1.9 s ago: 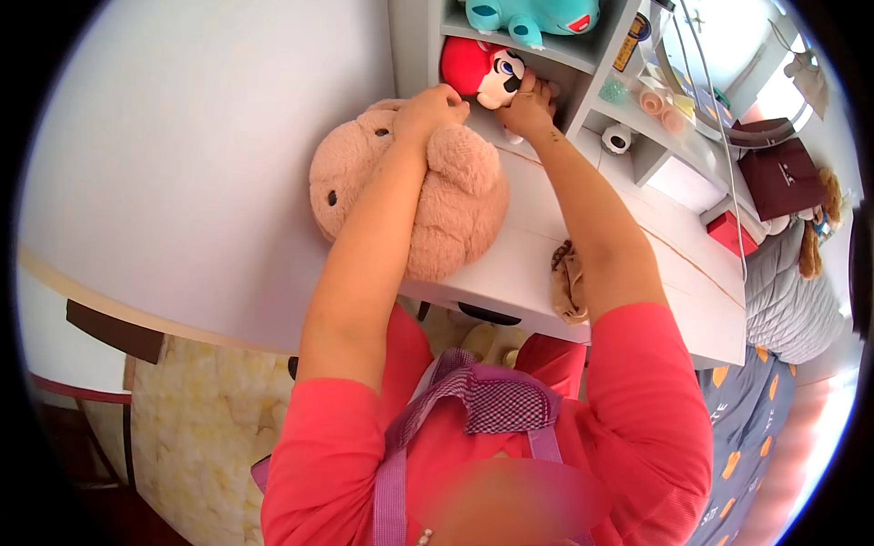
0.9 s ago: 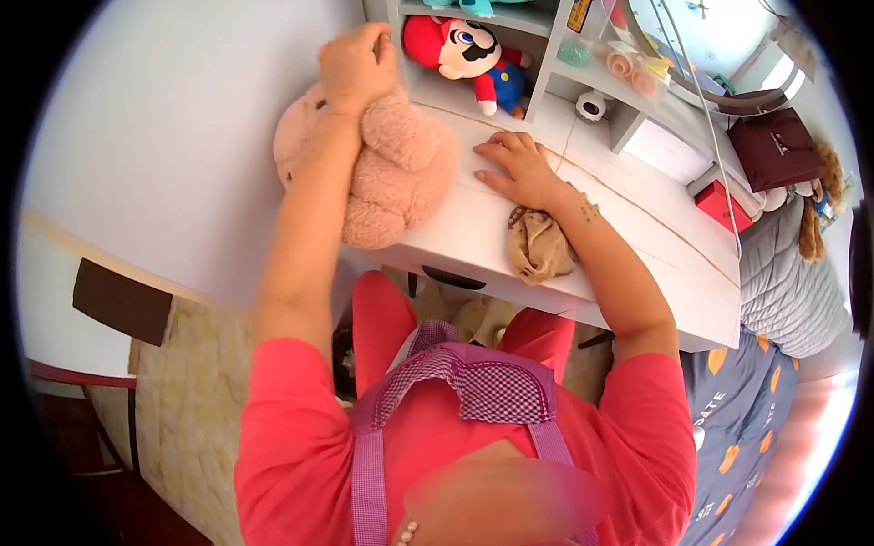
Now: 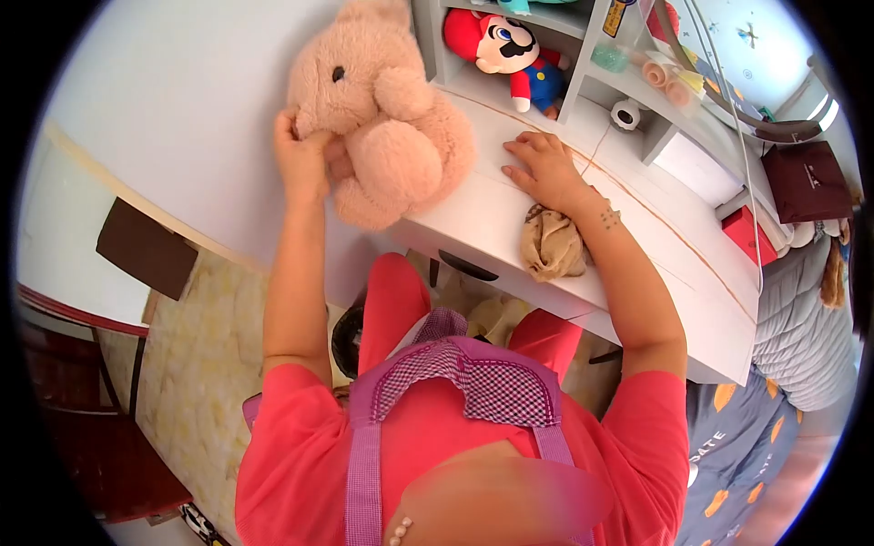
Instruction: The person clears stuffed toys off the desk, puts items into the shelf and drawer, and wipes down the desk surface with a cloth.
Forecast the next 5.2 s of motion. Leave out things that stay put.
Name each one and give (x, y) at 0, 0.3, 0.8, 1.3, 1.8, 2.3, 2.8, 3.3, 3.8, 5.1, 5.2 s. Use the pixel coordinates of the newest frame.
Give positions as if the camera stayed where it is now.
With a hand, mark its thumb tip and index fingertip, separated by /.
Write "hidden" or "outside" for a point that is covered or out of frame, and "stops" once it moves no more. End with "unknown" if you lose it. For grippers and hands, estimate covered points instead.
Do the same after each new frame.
pink plush bunny: (377, 120) (463, 49) (469, 63) (456, 67) (456, 67) (458, 59) (472, 53) (476, 63) stops
beige patterned cloth: (554, 243) (554, 243) (554, 243) (554, 243) (554, 243) (554, 243) (554, 243) (554, 243) (554, 243) (613, 249) (652, 269)
left hand: (329, 124)/(309, 105) outside (411, 76)/(407, 43) (559, 396)/(563, 397) (362, 148)/(356, 104) (473, 84)/(391, 26) (448, 36)/(426, 34) (445, 48)/(417, 44) (496, 161)/(491, 149) (574, 194)/(574, 189) (576, 198)/(577, 194)
right hand: (511, 170)/(510, 147) (512, 171)/(510, 147) (512, 171)/(511, 147) (512, 172)/(510, 148) (513, 173)/(511, 149) (514, 172)/(512, 148) (513, 172)/(510, 148) (514, 172)/(511, 147) (547, 181)/(546, 169) (606, 285)/(602, 246) (646, 305)/(648, 269)

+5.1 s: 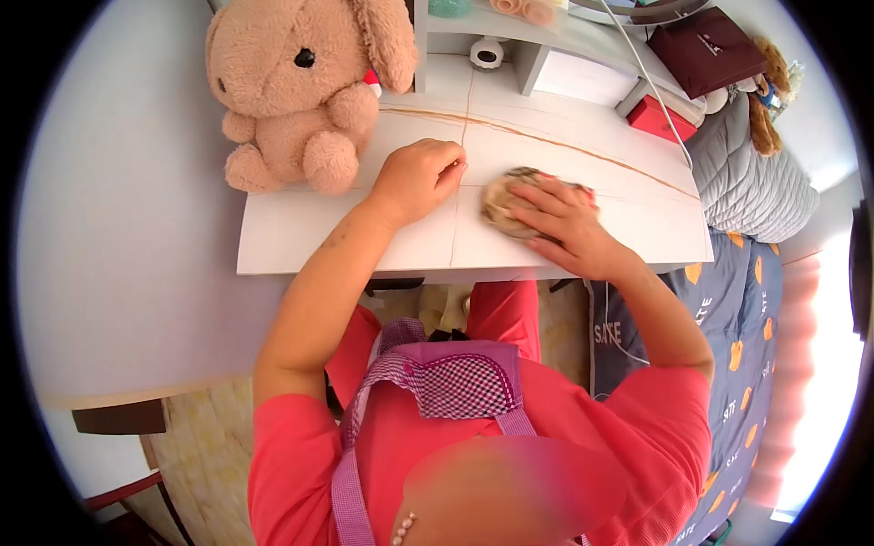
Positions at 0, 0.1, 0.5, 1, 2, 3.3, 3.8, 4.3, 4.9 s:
beige patterned cloth: (526, 202) (574, 200) (625, 140) (571, 148) (639, 225) (603, 237) (537, 195) (463, 192) (433, 199)
left hand: (461, 167)/(458, 162) (464, 170)/(464, 165) (460, 164)/(458, 158) (459, 166)/(453, 165) (467, 182)/(463, 180) (465, 180)/(460, 179) (493, 178)/(491, 170) (405, 194)/(390, 178) (377, 191)/(388, 160)
right hand: (534, 244)/(513, 208) (583, 240)/(570, 205) (606, 143)/(622, 121) (583, 174)/(570, 139) (646, 245)/(645, 211) (629, 222)/(607, 183) (573, 187)/(550, 145) (492, 252)/(487, 195) (515, 279)/(521, 225)

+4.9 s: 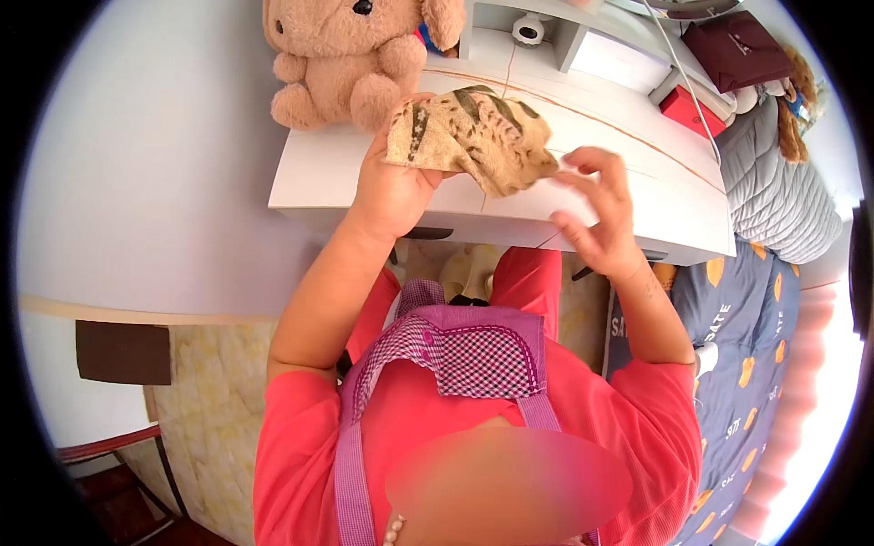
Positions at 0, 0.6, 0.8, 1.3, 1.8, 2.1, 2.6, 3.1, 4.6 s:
beige patterned cloth: (471, 139) (694, 154) (671, 170) (641, 102) (652, 95) (667, 98) (624, 118) (595, 56) (699, 181)
left hand: (421, 120)/(434, 95) (522, 118)/(525, 112) (533, 104)/(533, 104) (520, 115)/(518, 112) (518, 120)/(517, 115) (517, 119)/(515, 114) (517, 121)/(516, 116) stops
right hand: (545, 221)/(554, 165) (705, 170)/(727, 149) (660, 192)/(684, 156) (623, 113)/(636, 99) (654, 119)/(648, 100) (656, 109)/(661, 96) (633, 139)/(621, 129) (604, 86)/(593, 59) (677, 188)/(699, 167)

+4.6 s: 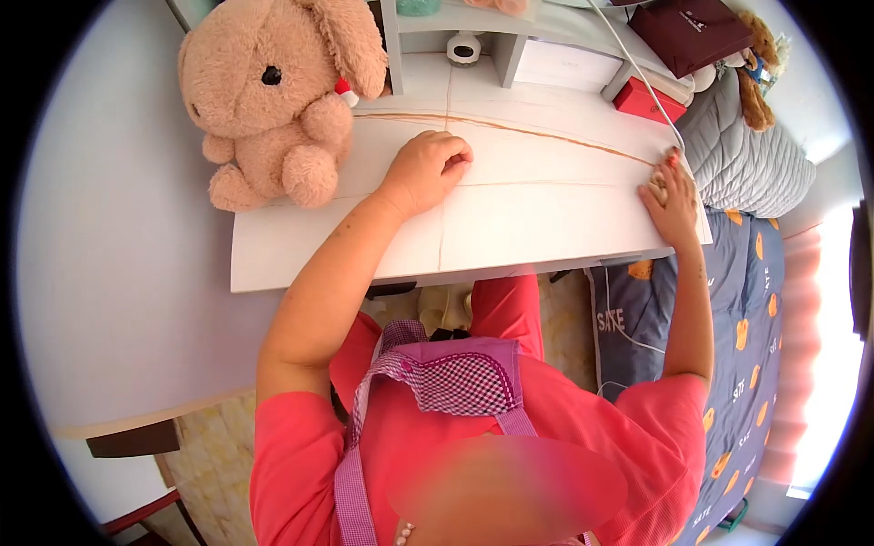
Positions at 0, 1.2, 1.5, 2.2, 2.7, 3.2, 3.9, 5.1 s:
beige patterned cloth: (665, 177) (688, 174) (589, 189) (651, 132) (580, 215) (635, 141) (537, 217) (673, 240)
left hand: (461, 166)/(463, 160) (462, 164)/(460, 159) (458, 159)/(455, 130) (463, 166)/(453, 136) stops
right hand: (642, 190)/(663, 162) (673, 174)/(683, 163) (574, 232)/(571, 196) (640, 132)/(645, 120) (590, 267)/(573, 232) (625, 155)/(625, 136) (537, 275)/(523, 245) (663, 261)/(669, 236)

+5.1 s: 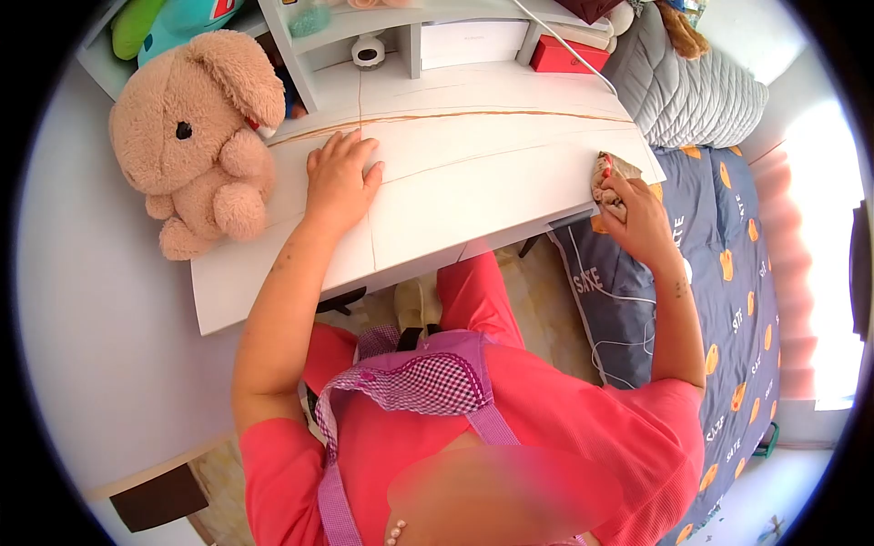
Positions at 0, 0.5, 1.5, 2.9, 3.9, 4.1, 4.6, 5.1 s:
beige patterned cloth: (615, 184) (596, 94) (580, 97) (569, 114) (583, 120) (583, 116) (581, 117) (581, 103)
right hand: (609, 208)/(609, 181) (595, 103)/(596, 90) (580, 108)/(577, 77) (567, 119)/(567, 116) (584, 122)/(587, 124) (581, 118)/(584, 113) (578, 120)/(578, 116) (579, 107)/(579, 104)

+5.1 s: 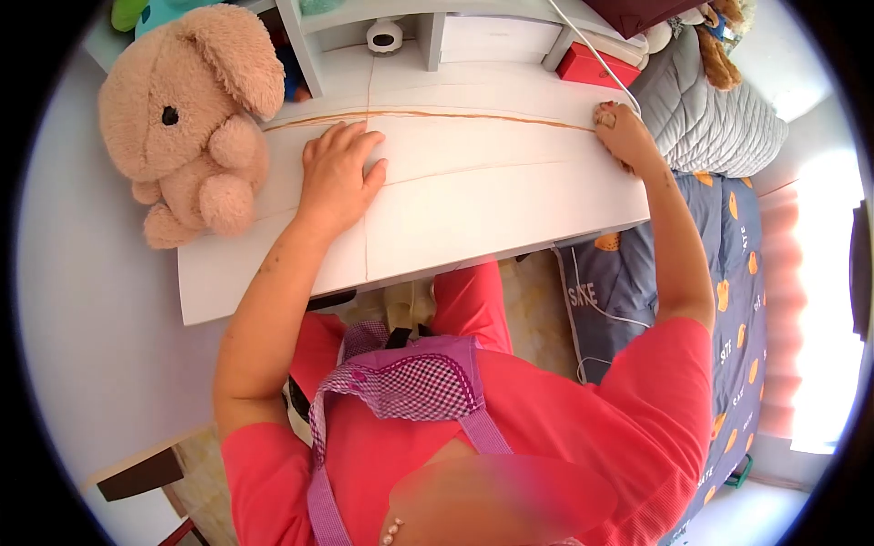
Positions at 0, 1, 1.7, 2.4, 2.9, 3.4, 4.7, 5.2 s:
beige patterned cloth: (606, 120) (575, 98) (552, 199) (610, 108) (600, 106) (413, 337) (361, 226) (463, 194)
left hand: (378, 164)/(375, 139) (379, 164)/(375, 138) (378, 165)/(375, 141) (379, 163)/(377, 139) (377, 162)/(373, 139) (374, 165)/(370, 143) (371, 217)/(346, 162) (395, 239)/(380, 186)
right hand: (604, 124)/(604, 120) (569, 98)/(575, 109) (564, 233)/(540, 198) (604, 110)/(602, 95) (600, 112)/(591, 99) (453, 338)/(412, 319) (361, 245)/(345, 223) (491, 235)/(471, 203)

